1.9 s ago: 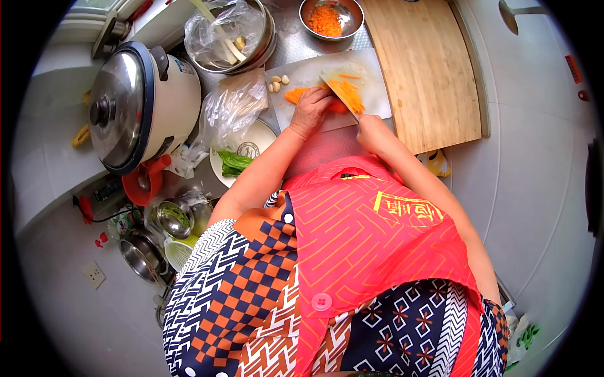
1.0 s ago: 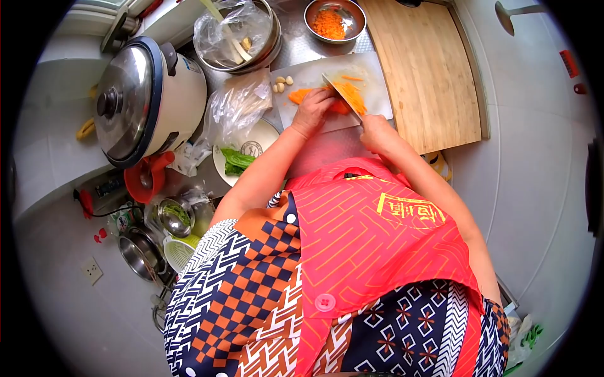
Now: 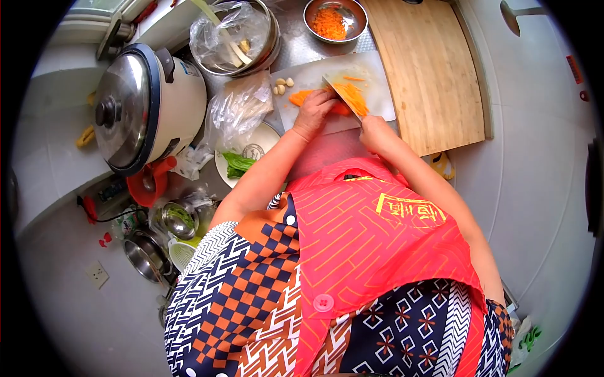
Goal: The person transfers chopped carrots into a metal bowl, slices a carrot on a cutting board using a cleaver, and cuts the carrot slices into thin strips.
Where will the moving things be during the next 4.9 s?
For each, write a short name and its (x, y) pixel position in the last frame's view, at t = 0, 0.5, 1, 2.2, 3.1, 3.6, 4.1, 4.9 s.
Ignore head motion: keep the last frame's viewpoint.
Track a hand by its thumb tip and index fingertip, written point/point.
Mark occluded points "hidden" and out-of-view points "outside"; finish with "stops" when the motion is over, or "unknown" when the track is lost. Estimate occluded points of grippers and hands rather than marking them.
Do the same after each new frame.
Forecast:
cleaver with wooden handle: (348, 101) (348, 101) (348, 101) (345, 100) (348, 102) (355, 110) (350, 111) (343, 113)
left hand: (331, 106)/(340, 100) (329, 107)/(335, 101) (329, 107)/(336, 101) (331, 107)/(337, 101) (331, 108)/(336, 103) (352, 104)/(355, 97) (348, 101)/(349, 100) (338, 101)/(341, 100)

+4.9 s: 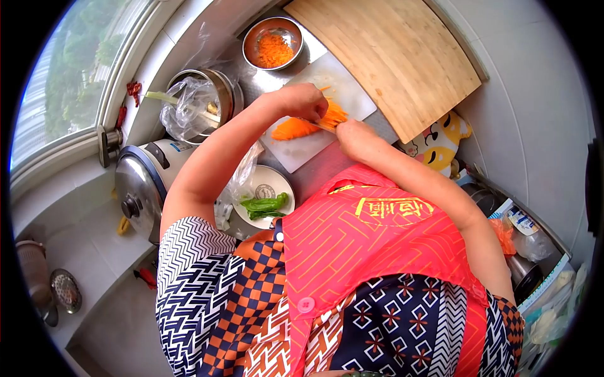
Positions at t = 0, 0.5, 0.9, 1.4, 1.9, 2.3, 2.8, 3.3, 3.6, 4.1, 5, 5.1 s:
cleaver with wooden handle: (325, 126) (317, 117) (320, 102) (316, 109) (316, 113) (314, 116) (360, 109) (378, 107) (377, 103) (352, 88) (344, 81) (345, 82)
bunch of thin carrot strips: (333, 114) (327, 108) (327, 93) (326, 95) (330, 95) (329, 96) (323, 98) (325, 100) (327, 99) (325, 86) stops
left hand: (314, 119)/(317, 116) (311, 103)/(315, 101) (311, 92)/(313, 89) (306, 103)/(308, 100) (313, 102)/(311, 100) (313, 101)/(311, 99) (313, 100)/(322, 80) (319, 115)/(332, 83) (326, 110)/(331, 86) (330, 99)/(321, 76) (327, 95)/(326, 81) (327, 96)/(325, 80)
right hand: (345, 139)/(345, 139) (348, 128)/(348, 130) (352, 109)/(353, 110) (347, 113)/(348, 115) (347, 112)/(347, 115) (350, 117)/(348, 117) (394, 131)/(387, 126) (388, 139)/(387, 138) (384, 134)/(383, 133) (367, 118)/(365, 117) (360, 109)/(360, 109) (359, 110)/(359, 109)

